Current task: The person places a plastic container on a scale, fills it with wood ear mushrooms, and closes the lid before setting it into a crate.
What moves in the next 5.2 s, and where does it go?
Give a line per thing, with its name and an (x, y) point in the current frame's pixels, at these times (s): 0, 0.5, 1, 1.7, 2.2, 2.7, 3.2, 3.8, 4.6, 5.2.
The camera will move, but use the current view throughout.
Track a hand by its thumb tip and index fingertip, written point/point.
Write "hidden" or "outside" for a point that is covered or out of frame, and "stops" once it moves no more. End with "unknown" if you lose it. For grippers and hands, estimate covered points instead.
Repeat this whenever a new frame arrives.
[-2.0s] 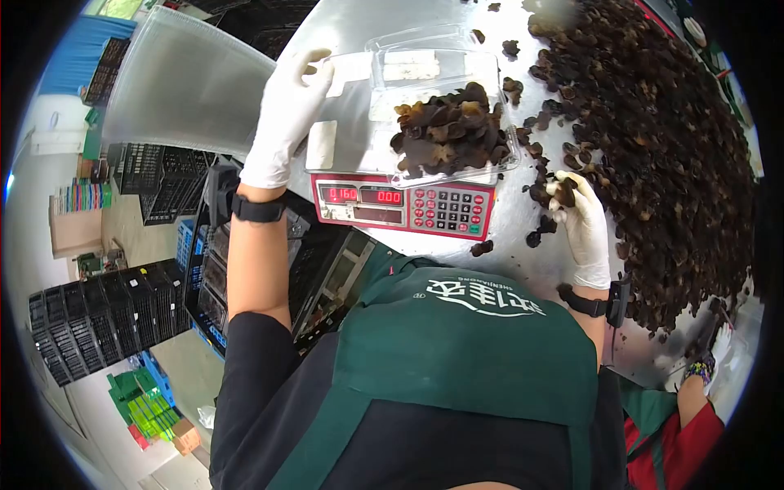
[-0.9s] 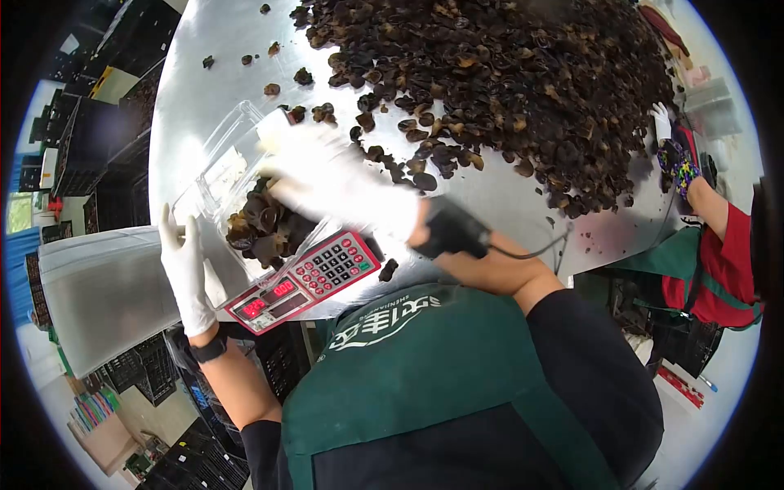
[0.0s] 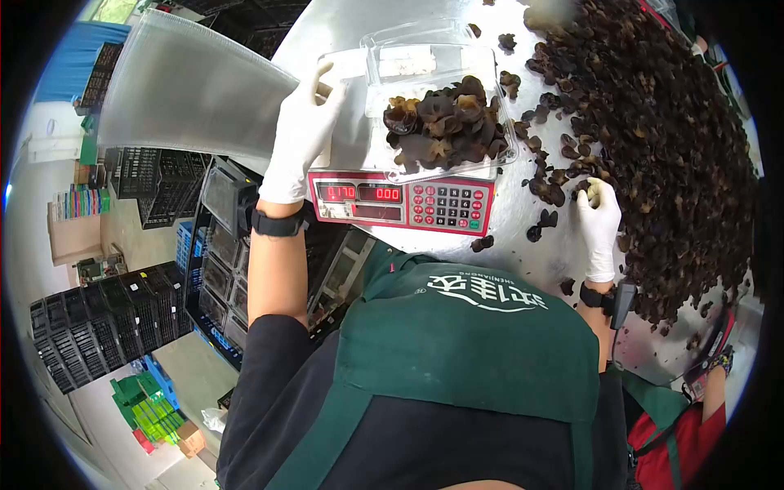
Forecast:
clear plastic clamshell container: (439, 113) (438, 106) (449, 110) (444, 121) (444, 132) (204, 247) hidden hidden hidden hidden
clear plastic clamshell container: hidden hidden hidden hidden hidden hidden hidden (99, 44) (443, 102) (436, 109)
small clump of wood ear mushrooms: (583, 191) (581, 195) (516, 122) hidden hidden hidden hidden hidden hidden hidden
handful of wood ear mushrooms: hidden hidden hidden hidden hidden hidden hidden hidden (514, 126) (470, 91)
left hand: (345, 86)/(333, 65) (365, 67)/(348, 32) (370, 81)/(365, 53) (391, 170)/(382, 126) (387, 185)/(368, 140) (209, 283)/(201, 280) (124, 133)/(87, 127) (90, 89)/(84, 80) (434, 178)/(446, 145) (388, 131)/(379, 101)
right hand: (582, 192)/(589, 197) (595, 187)/(580, 170) (508, 128)/(496, 109) (516, 141)/(506, 122) (509, 151)/(500, 128) (501, 163)/(482, 149) (557, 215)/(543, 196) (556, 205)/(572, 174) (519, 133)/(523, 115) (471, 89)/(474, 69)

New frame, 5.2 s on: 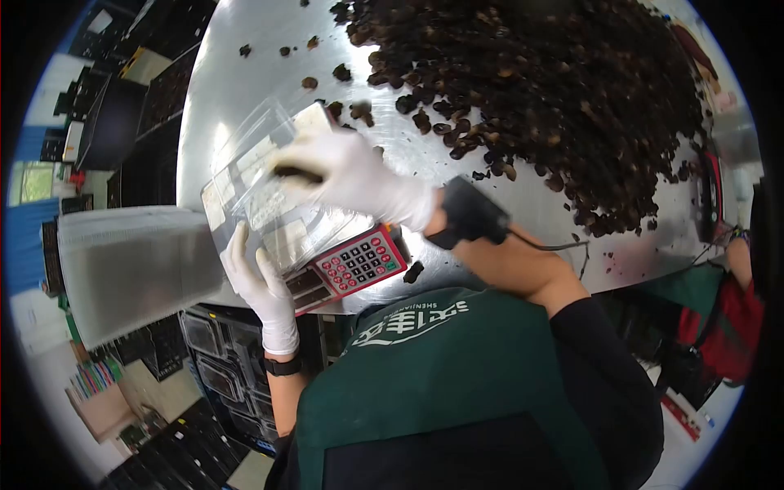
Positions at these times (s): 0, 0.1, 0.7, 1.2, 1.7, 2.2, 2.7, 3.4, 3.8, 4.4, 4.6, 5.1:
clear plastic clamshell container: (288, 202) (275, 180) (289, 190) (289, 190) (292, 190) (293, 189) (296, 193) (286, 175) (289, 190) stops
handful of wood ear mushrooms: (298, 174) (262, 219) (305, 207) (305, 207) (305, 207) (305, 207) (305, 207) hidden hidden hidden hidden hidden
small clump of wood ear mushrooms: hidden hidden (349, 139) (427, 120) hidden hidden hidden hidden hidden hidden hidden hidden
handful of wood ear mushrooms: hidden hidden hidden hidden hidden (385, 70) (430, 84) (260, 207) (284, 216) stops
handful of wood ear mushrooms: hidden hidden hidden hidden hidden hidden hidden hidden hidden hidden (451, 94) (462, 106)
left hand: (260, 247)/(241, 226) (258, 250)/(235, 225) (268, 244)/(241, 222) (268, 245)/(245, 221) (268, 247)/(245, 223) (269, 251)/(248, 223) (272, 250)/(250, 223) (265, 242)/(233, 215) (281, 237)/(252, 210) (251, 264)/(219, 243) (254, 264)/(222, 243) (258, 263)/(226, 241)
right hand: (285, 185)/(275, 167) (269, 228)/(264, 205) (355, 144)/(348, 126) (433, 131)/(417, 113) (399, 115)/(396, 101) (388, 82)/(385, 49) (408, 57)/(399, 61) (283, 243)/(259, 212) (484, 183)/(482, 164) (428, 126)/(426, 122) (445, 102)/(446, 76) (453, 92)/(456, 83)

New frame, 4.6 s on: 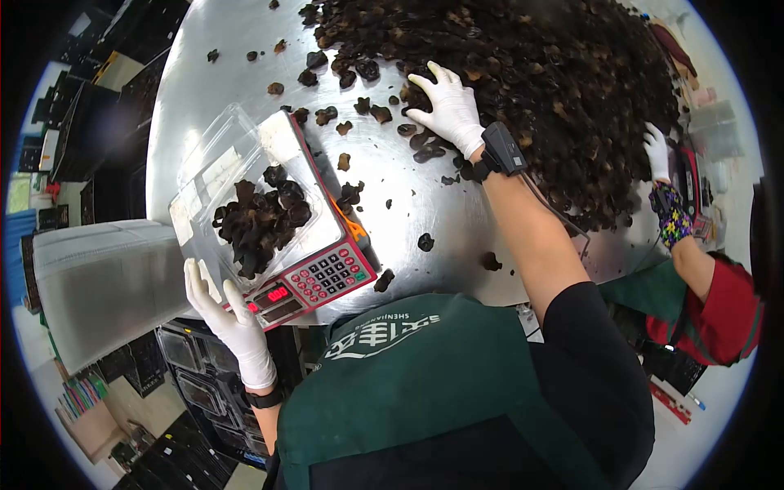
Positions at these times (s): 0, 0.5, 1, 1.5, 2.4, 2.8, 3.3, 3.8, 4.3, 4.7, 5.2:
handful of wood ear mushrooms: (419, 98) (431, 110) (432, 111) (429, 121) (418, 108) (265, 182) hidden hidden hidden hidden hidden
small clump of wood ear mushrooms: hidden hidden hidden hidden hidden hidden hidden hidden (480, 179) (461, 165) (428, 153)
left hand: (223, 282)/(190, 261) (226, 280)/(194, 259) (224, 282)/(193, 260) (225, 282)/(194, 260) (180, 311)/(150, 298) (212, 281)/(178, 262) (202, 269)/(171, 246) (186, 256)/(160, 233) (203, 269)/(180, 243) (202, 265)/(179, 238) (194, 271)/(172, 249)
right hand: (414, 106)/(415, 79) (422, 95)/(425, 86) (422, 90)/(420, 88) (419, 129)/(414, 109) (410, 113)/(408, 102) (260, 192)/(241, 184) (275, 134)/(262, 124) (480, 178)/(476, 155) (479, 173)/(477, 164) (459, 168)/(455, 153) (443, 133)/(417, 134)

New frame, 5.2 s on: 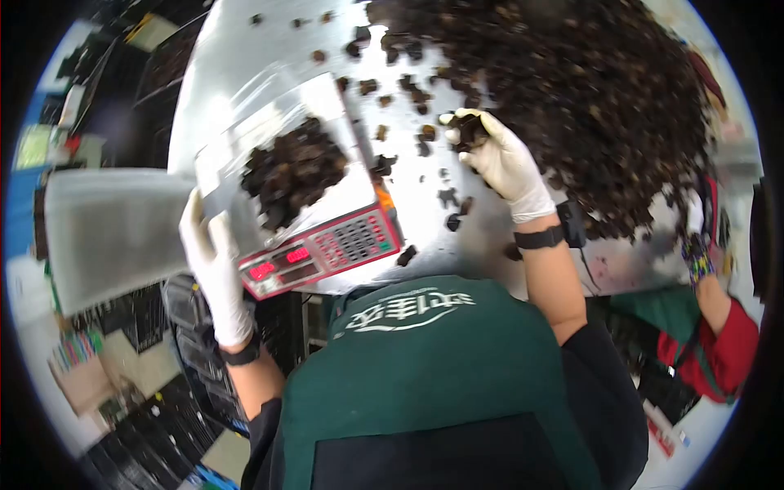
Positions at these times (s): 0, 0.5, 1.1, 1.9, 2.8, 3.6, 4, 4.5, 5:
clear plastic clamshell container: (284, 159) (284, 159) (284, 159) (292, 168) (214, 321) hidden hidden hidden hidden
clear plastic clamshell container: hidden hidden hidden hidden hidden hidden hidden (138, 170) (271, 161)
small clump of wood ear mushrooms: (469, 131) (303, 158) hidden hidden hidden hidden hidden hidden hidden
left hand: (216, 217)/(196, 193) (206, 225)/(182, 199) (200, 163)/(181, 144) (252, 240)/(237, 206) (199, 377)/(187, 359) (72, 290)/(52, 279) (49, 250)/(47, 243) (189, 261)/(183, 248) (290, 235)/(290, 213)
right hand: (486, 115)/(460, 112) (312, 182)/(283, 138) (514, 195)/(504, 179) (353, 157)/(344, 128) (318, 232)/(315, 202) (547, 193)/(532, 179) (532, 245)/(536, 227) (486, 173)/(494, 148) (493, 144)/(500, 139)

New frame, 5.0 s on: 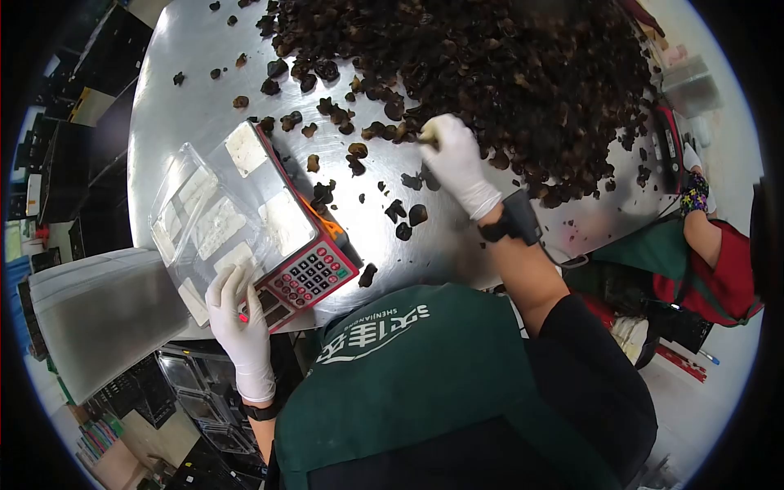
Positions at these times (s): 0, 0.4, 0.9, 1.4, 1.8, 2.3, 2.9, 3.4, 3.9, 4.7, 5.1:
clear plastic clamshell container: (211, 223) (212, 217) (214, 219) (217, 222) (214, 222) (213, 220) (220, 228) (213, 227) (217, 221) (228, 214) (227, 214)
handful of wood ear mushrooms: hidden hidden hidden hidden (415, 127) (428, 122) (245, 149) (237, 235) stops
left hand: (247, 287)/(240, 268) (248, 274)/(245, 251) (255, 271)/(251, 249) (250, 279)/(245, 257) (245, 285)/(240, 263) (226, 285)/(218, 262) (212, 265)/(179, 238) (208, 262)/(177, 244) (224, 262)/(195, 231) (230, 255)/(208, 223) (232, 256)/(212, 223)
right hand: (422, 144)/(428, 137) (447, 120)/(437, 106) (427, 146)/(420, 142) (495, 184)/(482, 165) (413, 131)/(413, 114) (424, 96)/(404, 99) (213, 133)/(201, 149) (216, 219)/(211, 196) (419, 100)/(410, 85) (460, 122)/(462, 113) (445, 119)/(440, 98)

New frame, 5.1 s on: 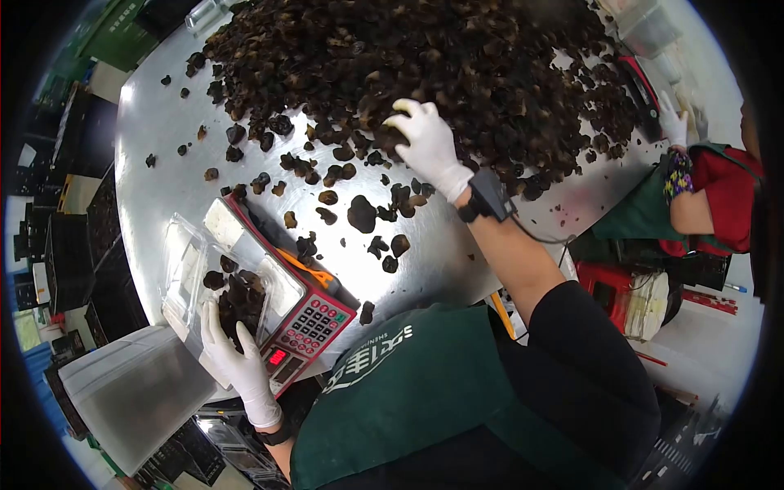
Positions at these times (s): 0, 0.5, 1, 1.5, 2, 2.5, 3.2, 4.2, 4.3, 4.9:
single wood ear mushroom piece: hidden hidden hidden (365, 173) (360, 218) (357, 287) (384, 287) hidden hidden hidden
handful of wood ear mushrooms: hidden hidden hidden hidden hidden hidden hidden (419, 153) (420, 158) (222, 259)
left hand: (235, 325)/(210, 301) (233, 355)/(200, 326) outside outside (305, 321)/(306, 288) (348, 302)/(344, 293) (352, 302)/(345, 300) (245, 375)/(243, 363) (219, 373)/(213, 358) (228, 346)/(198, 327)
right hand: (401, 145)/(390, 126) (420, 162)/(412, 135) (399, 156)/(389, 137) (367, 183)/(363, 171) (363, 221)/(357, 206) (361, 299)/(344, 273) (389, 298)/(373, 277) (406, 136)/(400, 135) (406, 129)/(397, 130) (196, 247)/(197, 252)

